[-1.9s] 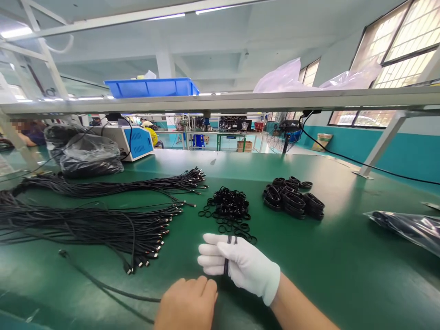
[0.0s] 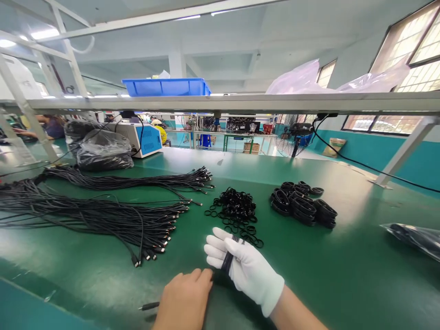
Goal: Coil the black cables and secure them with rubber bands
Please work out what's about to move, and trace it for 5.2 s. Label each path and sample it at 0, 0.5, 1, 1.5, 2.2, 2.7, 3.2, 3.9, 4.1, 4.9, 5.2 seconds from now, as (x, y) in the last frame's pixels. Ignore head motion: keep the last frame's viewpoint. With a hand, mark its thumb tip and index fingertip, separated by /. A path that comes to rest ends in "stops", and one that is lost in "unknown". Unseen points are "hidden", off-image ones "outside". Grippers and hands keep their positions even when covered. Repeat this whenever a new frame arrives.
black cable: (229, 257) (219, 292) (223, 287) (225, 282) (242, 294) (241, 296) (229, 296) (223, 286) (222, 273) (222, 269) (219, 279)
left hand: (201, 280)/(208, 285) (209, 285)/(205, 276) (212, 264)/(214, 271) (227, 267)/(225, 266) unknown
right hand: (228, 240)/(218, 233) (211, 294)/(195, 297) (213, 284)/(197, 298) (237, 294)/(218, 307) (228, 315)/(238, 310) (234, 306)/(237, 300) unknown

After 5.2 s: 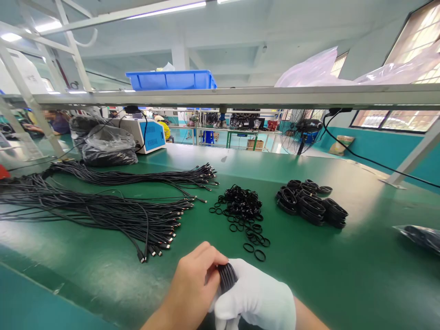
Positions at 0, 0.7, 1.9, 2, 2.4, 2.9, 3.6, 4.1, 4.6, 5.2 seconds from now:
black cable: (227, 278) (245, 253) (242, 242) (243, 244) (239, 250) (228, 265) (232, 255) (247, 259) (243, 254) (230, 263)
black rubber band: (249, 247) hidden (233, 252) (229, 253) (224, 264) (232, 270) (223, 260) (234, 276) (234, 261) hidden
left hand: (211, 269)/(226, 269) (212, 244)/(218, 240) (230, 249)/(228, 260) (225, 255)/(223, 262) (219, 271)/(222, 261) (227, 288)/(235, 257) (218, 264)/(222, 273) (222, 272)/(233, 283) (235, 258)/(233, 246) (217, 246)/(234, 243)
right hand: (217, 318)/(213, 306) (235, 262)/(229, 249) (236, 252)/(238, 244) (235, 255)/(235, 246) (226, 272)/(223, 234) (223, 292)/(229, 232) (232, 284)/(223, 257) (246, 301)/(235, 255) (242, 283)/(227, 247) (236, 234)/(209, 277)

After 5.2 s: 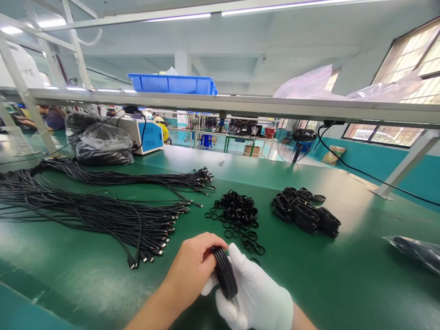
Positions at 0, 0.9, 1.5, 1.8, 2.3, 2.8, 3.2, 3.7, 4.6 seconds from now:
black cable: (225, 272) (224, 274) (215, 266) (219, 259) (217, 263) (215, 269) (215, 269) (220, 262) (217, 269)
left hand: (212, 254)/(230, 251) (214, 254)/(229, 254) (217, 247)/(220, 243) (214, 237)/(212, 249) (222, 261)/(213, 268) (204, 262)/(218, 255) (204, 258)/(216, 255) (205, 245)/(209, 245) (211, 246)/(218, 244)
right hand: (232, 242)/(203, 286) (230, 256)/(216, 297) (223, 248)/(206, 256) (214, 272)/(210, 248) (210, 289)/(211, 257) (211, 299)/(206, 262) (212, 302)/(205, 260) (220, 279)/(210, 252) (221, 261)/(208, 256)

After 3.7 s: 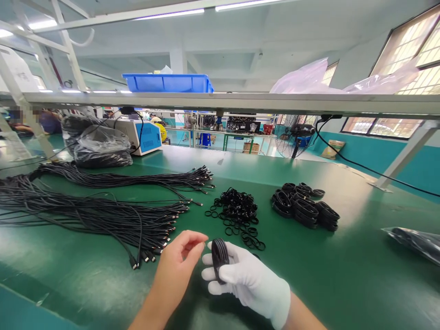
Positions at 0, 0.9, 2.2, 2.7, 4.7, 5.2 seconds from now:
black cable: (220, 259) (218, 266) (281, 208) (301, 225) (296, 225) (296, 225)
left hand: (205, 243)/(209, 243) (211, 244)/(218, 241) (208, 244)/(208, 246) (210, 250)/(212, 253) (143, 212)/(142, 205) (131, 198)/(129, 192)
right hand: (220, 275)/(210, 250) (221, 259)/(208, 254) (275, 214)/(281, 208) (311, 234)/(315, 223) unknown

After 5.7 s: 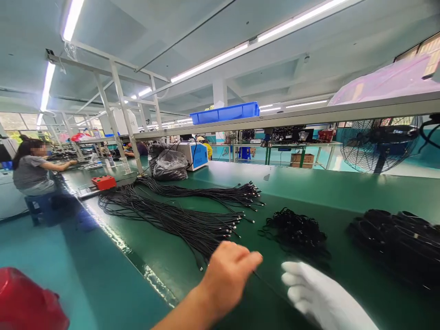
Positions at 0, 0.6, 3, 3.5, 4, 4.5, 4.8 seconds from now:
black cable: (260, 277) (297, 316) (321, 328) (326, 297) outside (321, 291) (315, 304)
left hand: (242, 253)/(252, 248) (290, 294)/(299, 312) (293, 292)/(289, 298) (268, 296)/(273, 307) (303, 310)/(294, 299) (273, 295)/(277, 304) (290, 312)/(291, 321)
right hand: (299, 269)/(286, 273) outside (329, 317)/(289, 306) (354, 283)/(330, 276) outside/(280, 316) (339, 273)/(319, 269) (309, 291)/(287, 279)

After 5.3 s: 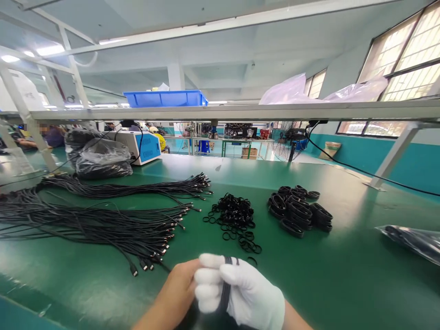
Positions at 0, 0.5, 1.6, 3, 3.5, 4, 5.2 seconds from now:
black cable: (226, 286) (229, 268) (228, 297) (242, 306) (219, 300) (220, 290) (216, 286)
left hand: (206, 273)/(211, 283) (212, 293)/(214, 301) (222, 276)/(217, 274) (227, 300)/(241, 293) (209, 289)/(225, 291) (212, 280)/(227, 286) (204, 279)/(222, 274)

